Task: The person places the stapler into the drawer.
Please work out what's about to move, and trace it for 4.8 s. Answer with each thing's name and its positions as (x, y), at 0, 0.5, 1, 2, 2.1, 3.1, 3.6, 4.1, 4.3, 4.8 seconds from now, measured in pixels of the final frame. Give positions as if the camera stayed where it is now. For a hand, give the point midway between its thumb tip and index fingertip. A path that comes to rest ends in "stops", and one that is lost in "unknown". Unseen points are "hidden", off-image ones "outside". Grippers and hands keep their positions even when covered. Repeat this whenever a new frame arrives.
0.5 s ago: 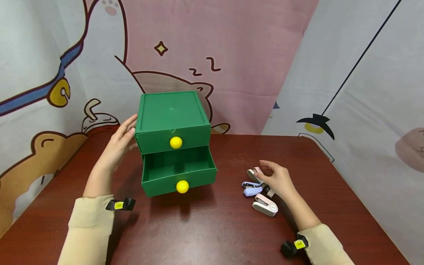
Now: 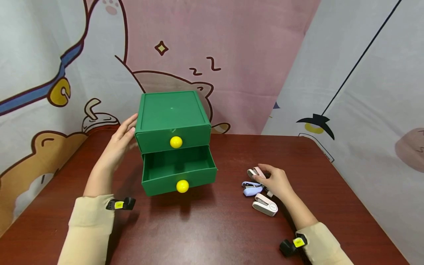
pink mini stapler: (256, 174) (256, 173) (255, 169) (233, 155) (229, 153) (199, 156) (198, 170) stops
right hand: (261, 171) (262, 172) (260, 168) (236, 154) (232, 152) (199, 155) (198, 159) (202, 159) (208, 160) (223, 168)

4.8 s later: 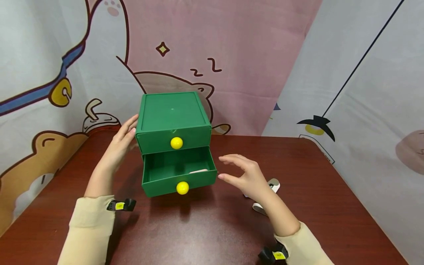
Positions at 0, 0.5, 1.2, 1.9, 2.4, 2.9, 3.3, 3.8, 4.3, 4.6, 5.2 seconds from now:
light blue mini stapler: (253, 190) (253, 190) (253, 190) (252, 190) (252, 189) (252, 185) (249, 178) (242, 169) (232, 162) (222, 159) (204, 155)
right hand: (224, 169) (240, 177) (251, 185) (250, 190) (250, 189) (249, 184) (244, 177) (237, 167) (226, 160) (218, 157) (200, 155)

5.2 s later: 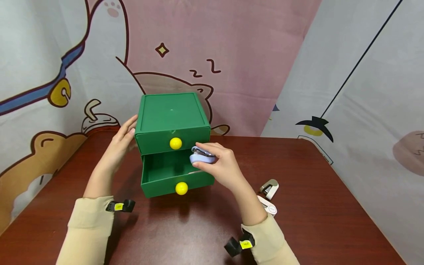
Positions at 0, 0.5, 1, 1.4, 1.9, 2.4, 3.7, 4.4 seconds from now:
light blue mini stapler: (203, 155) (193, 161) (192, 164) (188, 163) stops
right hand: (199, 155) (190, 161) (189, 162) (190, 162) (199, 163) (221, 169) (267, 182) (270, 189)

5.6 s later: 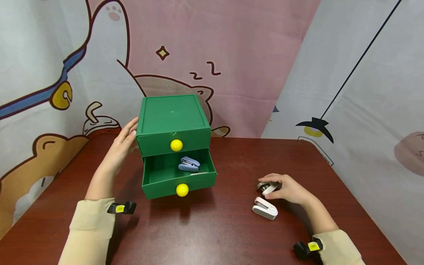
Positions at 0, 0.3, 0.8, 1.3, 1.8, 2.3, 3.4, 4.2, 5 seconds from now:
cream white mini stapler: (268, 188) (266, 186) (257, 183) (244, 179) (226, 171) (207, 165) (167, 165) (159, 176) (159, 176)
right hand: (266, 190) (265, 188) (255, 186) (243, 181) (223, 172) (202, 167) (161, 166) (160, 166) (169, 170)

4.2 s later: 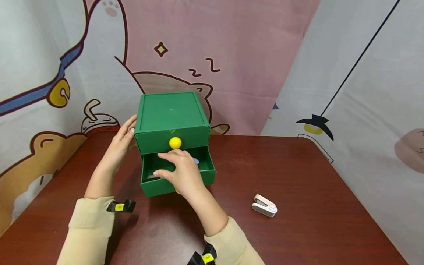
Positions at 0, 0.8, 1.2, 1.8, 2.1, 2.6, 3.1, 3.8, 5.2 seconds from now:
green drawer with yellow knob: (173, 183) (173, 183) (173, 183) (173, 183) (177, 177) (176, 167) (176, 161) stops
right hand: (159, 164) (168, 168) (180, 180) (185, 191) (182, 190) (180, 177) (179, 164) (181, 163) (180, 181)

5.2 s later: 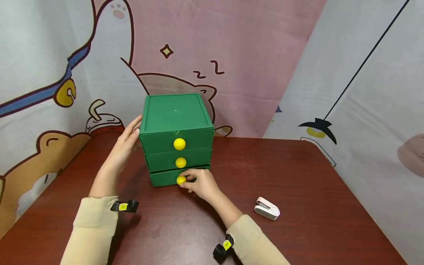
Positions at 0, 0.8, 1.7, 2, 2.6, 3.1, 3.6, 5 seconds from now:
pink mini stapler: (267, 209) (267, 209) (267, 209) (267, 209) (267, 209) (267, 209) (265, 205) (248, 190)
green drawer with yellow knob: (179, 177) (181, 190) stops
right hand: (183, 182) (187, 202) (196, 201) (210, 199) (245, 198) (260, 200) (261, 203) (242, 189)

